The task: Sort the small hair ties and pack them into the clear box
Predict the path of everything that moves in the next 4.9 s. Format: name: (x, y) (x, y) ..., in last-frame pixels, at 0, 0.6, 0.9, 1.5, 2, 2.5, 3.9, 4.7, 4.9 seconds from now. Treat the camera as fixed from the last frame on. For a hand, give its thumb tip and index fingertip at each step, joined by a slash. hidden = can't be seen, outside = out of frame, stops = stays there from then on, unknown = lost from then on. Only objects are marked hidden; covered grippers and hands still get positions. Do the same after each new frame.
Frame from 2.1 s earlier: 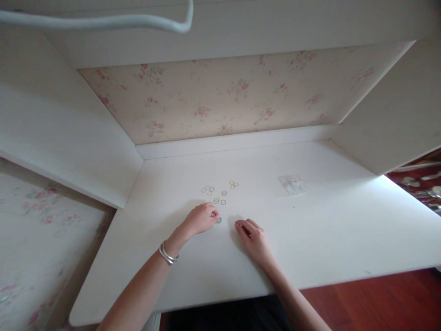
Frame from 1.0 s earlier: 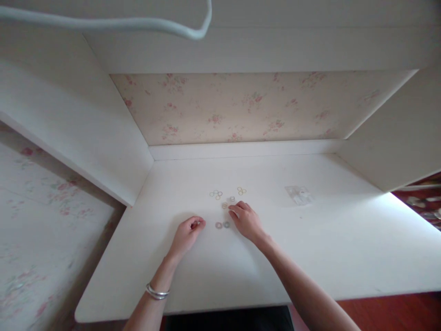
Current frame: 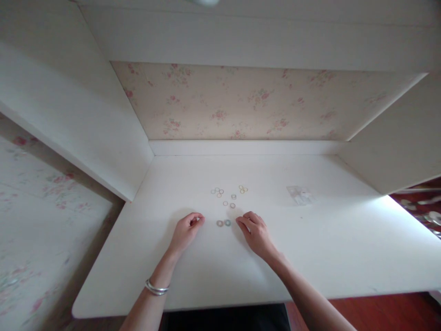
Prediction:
small yellow hair tie: (219, 195) (219, 195) (220, 196) (219, 197) (228, 212) (238, 221) hidden hidden hidden
small yellow hair tie: (242, 191) (242, 191) (242, 191) (242, 191) (242, 191) (242, 191) (246, 202) (236, 223) (236, 221)
left hand: (204, 218)/(204, 220) (213, 214)/(214, 214) (220, 202)/(223, 197) (220, 201)/(220, 202) (228, 213)/(230, 214) (237, 222)/(239, 224) (215, 216)/(216, 218) stops
right hand: (240, 221)/(236, 220) (257, 232)/(250, 230) (246, 239)/(241, 227) (245, 238)/(240, 224) (251, 233)/(245, 224) (255, 230)/(249, 224) (248, 206)/(245, 207) (238, 226)/(234, 224) (238, 225)/(234, 224)

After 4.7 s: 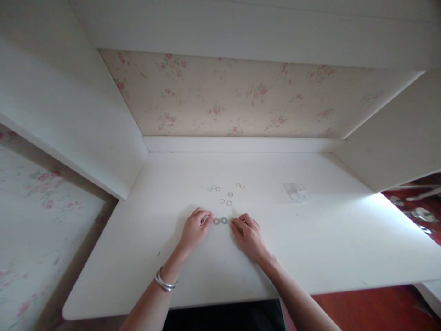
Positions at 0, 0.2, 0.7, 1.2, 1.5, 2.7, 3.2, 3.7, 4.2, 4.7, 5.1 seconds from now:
small yellow hair tie: (238, 185) (238, 185) (238, 185) (238, 185) (238, 186) (234, 219) hidden hidden hidden hidden hidden
small yellow hair tie: (242, 187) (242, 187) (242, 187) (242, 187) (242, 187) (242, 187) (242, 187) (245, 192) (239, 216) (232, 219) hidden
left hand: (212, 216)/(214, 217) (212, 216)/(214, 217) (213, 213)/(214, 215) (241, 189)/(241, 189) (241, 185)/(241, 187) (236, 221)/(237, 224) (215, 218)/(216, 220) (207, 219)/(207, 220) stops
right hand: (234, 224)/(231, 222) (235, 223)/(231, 222) (249, 223)/(244, 222) (270, 218)/(264, 220) (272, 218)/(265, 220) (268, 218)/(263, 220) (257, 216)/(252, 214) (246, 194)/(244, 195) (240, 217)/(238, 217) (236, 222)/(233, 222) (242, 215)/(239, 215)

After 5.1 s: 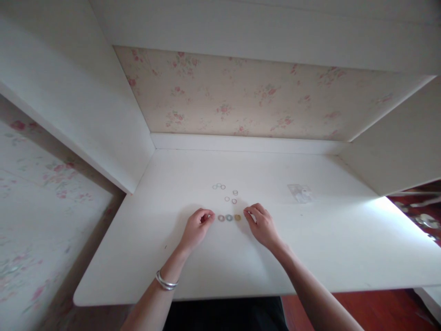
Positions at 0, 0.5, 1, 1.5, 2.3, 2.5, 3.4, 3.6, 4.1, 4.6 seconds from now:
small green hair tie: (235, 193) (235, 192) (238, 194) (247, 218) (245, 217) (244, 217) hidden hidden hidden hidden
small green hair tie: (215, 187) (215, 187) (215, 187) (215, 187) (214, 186) (214, 188) (245, 216) (245, 217) (245, 217) hidden
left hand: (214, 216)/(214, 217) (212, 215)/(213, 216) (212, 215)/(213, 216) (215, 217)/(216, 218) (217, 191)/(217, 189) (217, 190)/(217, 192) (250, 216)/(250, 219) (251, 218)/(251, 221) (251, 219)/(250, 222) (244, 219)/(243, 219)
right hand: (247, 212)/(244, 213) (239, 195)/(235, 193) (240, 195)/(237, 196) (252, 221)/(246, 220) (253, 223)/(248, 221) (253, 223)/(247, 220) (269, 214)/(261, 214) stops

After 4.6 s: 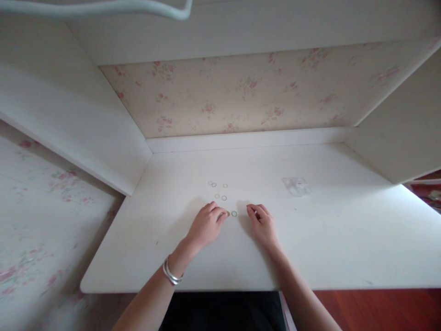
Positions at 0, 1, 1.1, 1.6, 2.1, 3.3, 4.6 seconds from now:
small green hair tie: (210, 183) (208, 182) (206, 185) (238, 213) (234, 214) hidden hidden
small pink hair tie: (225, 186) (225, 186) (225, 186) (225, 186) (225, 186) (227, 189) (226, 208)
left hand: (225, 215)/(226, 215) (182, 226)/(186, 226) (180, 226)/(185, 225) (182, 227)/(187, 225) (183, 228)/(189, 226) (186, 226)/(190, 227) (188, 224)/(193, 225)
right hand: (250, 209)/(246, 210) (206, 185)/(207, 187) (203, 187)/(203, 189) (239, 213)/(236, 214) (236, 217)/(233, 216) (229, 191)/(225, 191) (224, 210)/(223, 209)

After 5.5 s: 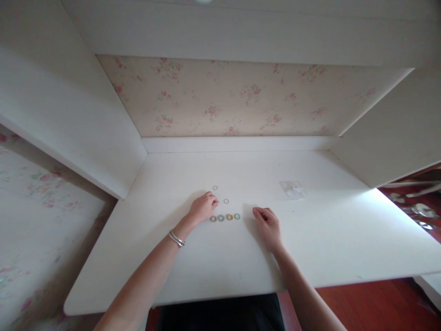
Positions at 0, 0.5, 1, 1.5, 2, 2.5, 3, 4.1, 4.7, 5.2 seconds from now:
small pink hair tie: (218, 201) (214, 217) (213, 217) hidden hidden hidden hidden hidden hidden hidden
small purple hair tie: (226, 201) (226, 201) (226, 201) (227, 201) (229, 212) (222, 219) hidden hidden hidden hidden
small purple hair tie: (215, 188) (215, 188) (215, 188) (215, 188) (215, 188) (215, 188) (215, 188) (221, 209) (223, 217) hidden
left hand: (217, 203)/(218, 205) (213, 219)/(215, 220) (212, 218)/(214, 219) (205, 212)/(207, 214) (204, 213)/(207, 215) (205, 213)/(207, 215) (206, 207)/(208, 208) (221, 210)/(222, 212) (222, 219)/(225, 221) (210, 217)/(211, 219)
right hand: (256, 210)/(252, 211) (254, 210)/(251, 211) (252, 209)/(249, 210) (231, 203)/(226, 204) (231, 212)/(228, 213) (224, 222)/(221, 222) (253, 223)/(249, 221) (259, 224)/(253, 223) (258, 225)/(252, 224) (262, 217)/(258, 218)

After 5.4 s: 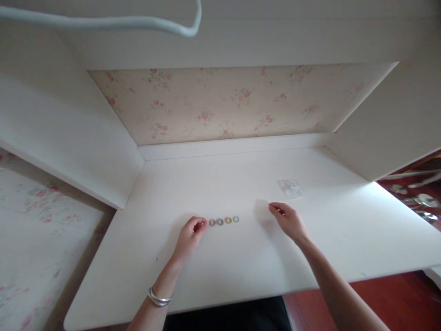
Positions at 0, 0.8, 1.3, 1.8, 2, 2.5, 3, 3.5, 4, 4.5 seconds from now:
clear plastic compartment box: (290, 189) (288, 190) (229, 199) (218, 208) (218, 209) (219, 211) (212, 206) (214, 200) stops
clear plastic box lid: (290, 188) (288, 188) (230, 197) (220, 205) (220, 206) (222, 208) (244, 198) (266, 208) (264, 212) (267, 212)
left hand: (207, 222)/(208, 225) (204, 223)/(206, 226) (215, 220)/(209, 202) (220, 219)/(213, 196) (221, 220)/(214, 197) (226, 222)/(220, 198) (219, 217)/(215, 196) (217, 210)/(212, 189) (217, 214)/(214, 195) (213, 213)/(210, 198)
right hand: (271, 207)/(269, 206) (280, 190)/(286, 182) (227, 202)/(229, 190) (217, 211)/(219, 197) (219, 211)/(219, 198) (224, 211)/(222, 202) (247, 195)/(240, 192) (273, 203)/(270, 204) (275, 210)/(272, 214) (277, 212)/(274, 212)

